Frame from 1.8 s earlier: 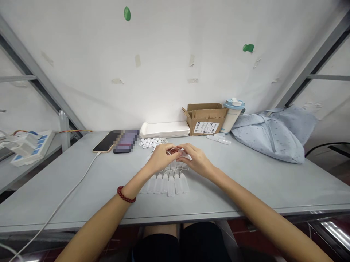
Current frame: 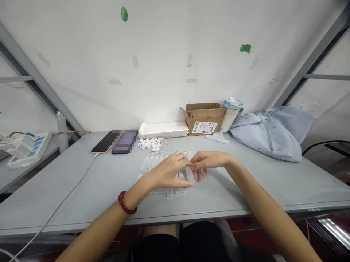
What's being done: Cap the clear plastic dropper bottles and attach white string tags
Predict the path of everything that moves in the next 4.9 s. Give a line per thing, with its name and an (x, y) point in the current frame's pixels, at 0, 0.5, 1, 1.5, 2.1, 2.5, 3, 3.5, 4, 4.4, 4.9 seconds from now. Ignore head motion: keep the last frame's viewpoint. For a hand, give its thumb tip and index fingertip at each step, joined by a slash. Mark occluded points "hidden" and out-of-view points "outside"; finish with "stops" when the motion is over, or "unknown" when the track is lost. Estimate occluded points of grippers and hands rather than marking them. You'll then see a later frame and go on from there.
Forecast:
clear plastic dropper bottle: (190, 175) (190, 182) stops
clear plastic dropper bottle: (211, 138) (211, 138) (211, 138) (211, 138) (211, 138) (211, 138) (210, 139) (194, 141) (183, 145) stops
white string tag: hidden hidden hidden hidden hidden hidden (165, 137) (171, 141) (174, 144) stops
left hand: (193, 186)/(194, 171) (195, 194)/(190, 179) (197, 193)/(190, 178) (164, 147)/(168, 148) (166, 148)/(167, 147) (168, 149)/(167, 148) (167, 143)/(167, 138) (171, 148)/(173, 143) (175, 152)/(178, 147) stops
right hand: (191, 170)/(196, 178) (193, 179)/(197, 182) (192, 178)/(196, 181) (196, 154)/(200, 160) (216, 143)/(214, 136) (217, 143)/(214, 138) (210, 142)/(211, 140) (194, 143)/(194, 141) (187, 146)/(185, 144) (186, 148)/(184, 147) (185, 149)/(183, 148)

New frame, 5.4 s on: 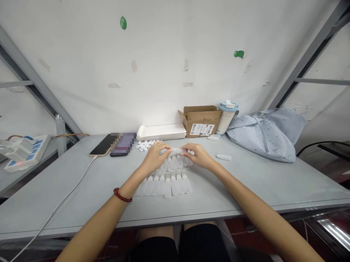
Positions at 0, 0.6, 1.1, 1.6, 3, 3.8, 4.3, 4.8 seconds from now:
clear plastic dropper bottle: (178, 151) (178, 151) (178, 153) (178, 154) (179, 152) (186, 165) (194, 183) (193, 183)
white string tag: (170, 149) (173, 147) (174, 144) (177, 144) (177, 138) hidden hidden (188, 170)
left hand: (171, 149)/(173, 151) (173, 148)/(175, 147) (174, 149)/(177, 148) (174, 149)/(178, 147) (179, 157)/(182, 145) (189, 173)/(189, 156) (200, 197)/(199, 179) (194, 180)/(191, 171)
right hand: (181, 153)/(179, 152) (179, 156)/(177, 152) (178, 157)/(174, 146) (177, 156)/(175, 147) (181, 149)/(175, 147) (185, 159)/(187, 168) (195, 179)/(200, 184) (197, 173)/(202, 175)

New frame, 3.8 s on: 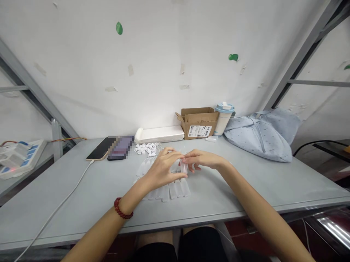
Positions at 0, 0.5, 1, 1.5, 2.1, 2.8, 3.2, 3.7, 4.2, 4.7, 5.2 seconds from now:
clear plastic dropper bottle: (184, 167) (192, 185) stops
clear plastic dropper bottle: (221, 161) (221, 161) (221, 161) (221, 159) (193, 151) (183, 149) (180, 150) (178, 151) (177, 153) (177, 154) (182, 162)
white string tag: hidden hidden hidden hidden hidden (171, 140) (173, 142) (175, 147) (173, 149) (173, 145) hidden
left hand: (187, 176)/(187, 159) (198, 199)/(197, 181) (192, 182)/(189, 173) (160, 151)/(163, 153) (165, 149)/(165, 150) (152, 133)/(171, 138) (155, 135)/(173, 139) (176, 154)/(177, 144) (177, 153)/(174, 143) (176, 153)/(172, 142) (182, 166)/(185, 151)
right hand: (182, 162)/(185, 170) (193, 181)/(199, 186) (195, 175)/(200, 177) (223, 164)/(222, 158) (191, 151)/(190, 149) (183, 153)/(178, 148) (181, 154)/(175, 145) (179, 155)/(175, 147) (176, 158)/(174, 153) (176, 157)/(175, 152) (176, 155)/(184, 155)

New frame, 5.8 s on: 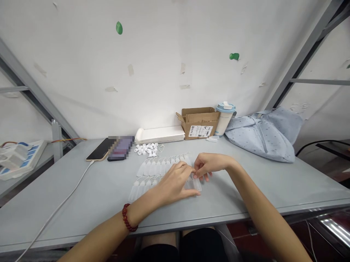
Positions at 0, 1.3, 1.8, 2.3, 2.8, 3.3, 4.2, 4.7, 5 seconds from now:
clear plastic dropper bottle: (212, 140) (212, 140) (212, 140) (210, 140) (209, 140) (209, 144) (178, 150) stops
white string tag: hidden hidden hidden hidden hidden (159, 145) (171, 150) stops
right hand: (195, 179)/(200, 180) (192, 169)/(203, 175) (194, 156)/(199, 163) (212, 143)/(209, 139) (210, 143)/(209, 140) (215, 145)/(211, 143) (180, 154)/(179, 150) stops

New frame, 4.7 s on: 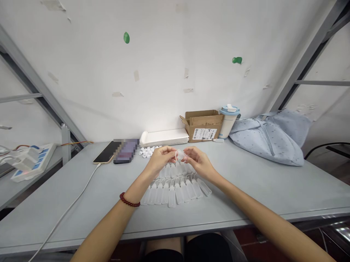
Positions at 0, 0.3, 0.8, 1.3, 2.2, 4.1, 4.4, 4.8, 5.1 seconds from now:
clear plastic dropper bottle: (182, 155) (182, 155) (182, 155) (182, 156) (190, 159) (201, 165) stops
white string tag: (176, 156) (175, 154) (177, 150) (177, 148) (186, 147) (193, 155) stops
left hand: (179, 151)/(178, 153) (180, 151)/(180, 153) (181, 152)/(182, 156) (182, 154)/(183, 160) (193, 165)/(195, 156) (162, 149)/(163, 145) (159, 150)/(163, 149) (162, 154)/(167, 151) (166, 155)/(168, 156)
right hand: (184, 157)/(184, 153) (184, 157)/(182, 151) (184, 159)/(180, 152) (183, 160)/(179, 157) (191, 155)/(189, 159) unknown

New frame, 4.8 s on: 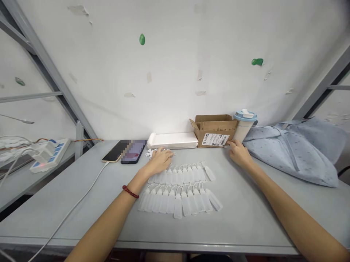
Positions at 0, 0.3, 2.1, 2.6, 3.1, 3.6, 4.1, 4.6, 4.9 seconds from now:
clear plastic dropper bottle: (227, 147) (227, 150) hidden (200, 157) (198, 158) (199, 156) (197, 151) (208, 156) (213, 154)
white string tag: (174, 153) (174, 153) (174, 153) (174, 153) (174, 153) (174, 153) (172, 137) (168, 141) (162, 137)
left hand: (169, 158)/(174, 155) (173, 159)/(175, 160) (186, 163)/(185, 164) (162, 160)/(175, 156) (163, 162)/(176, 156) (166, 156)/(174, 153) (167, 154)/(172, 152) (163, 145)/(166, 141) (157, 140)/(159, 137)
right hand: (229, 149)/(225, 144) (229, 152)/(225, 148) (206, 162)/(199, 157) (203, 164)/(198, 159) (202, 166)/(196, 162) (203, 166)/(198, 160) (205, 166)/(200, 160) (208, 158)/(206, 154) (212, 154)/(212, 150)

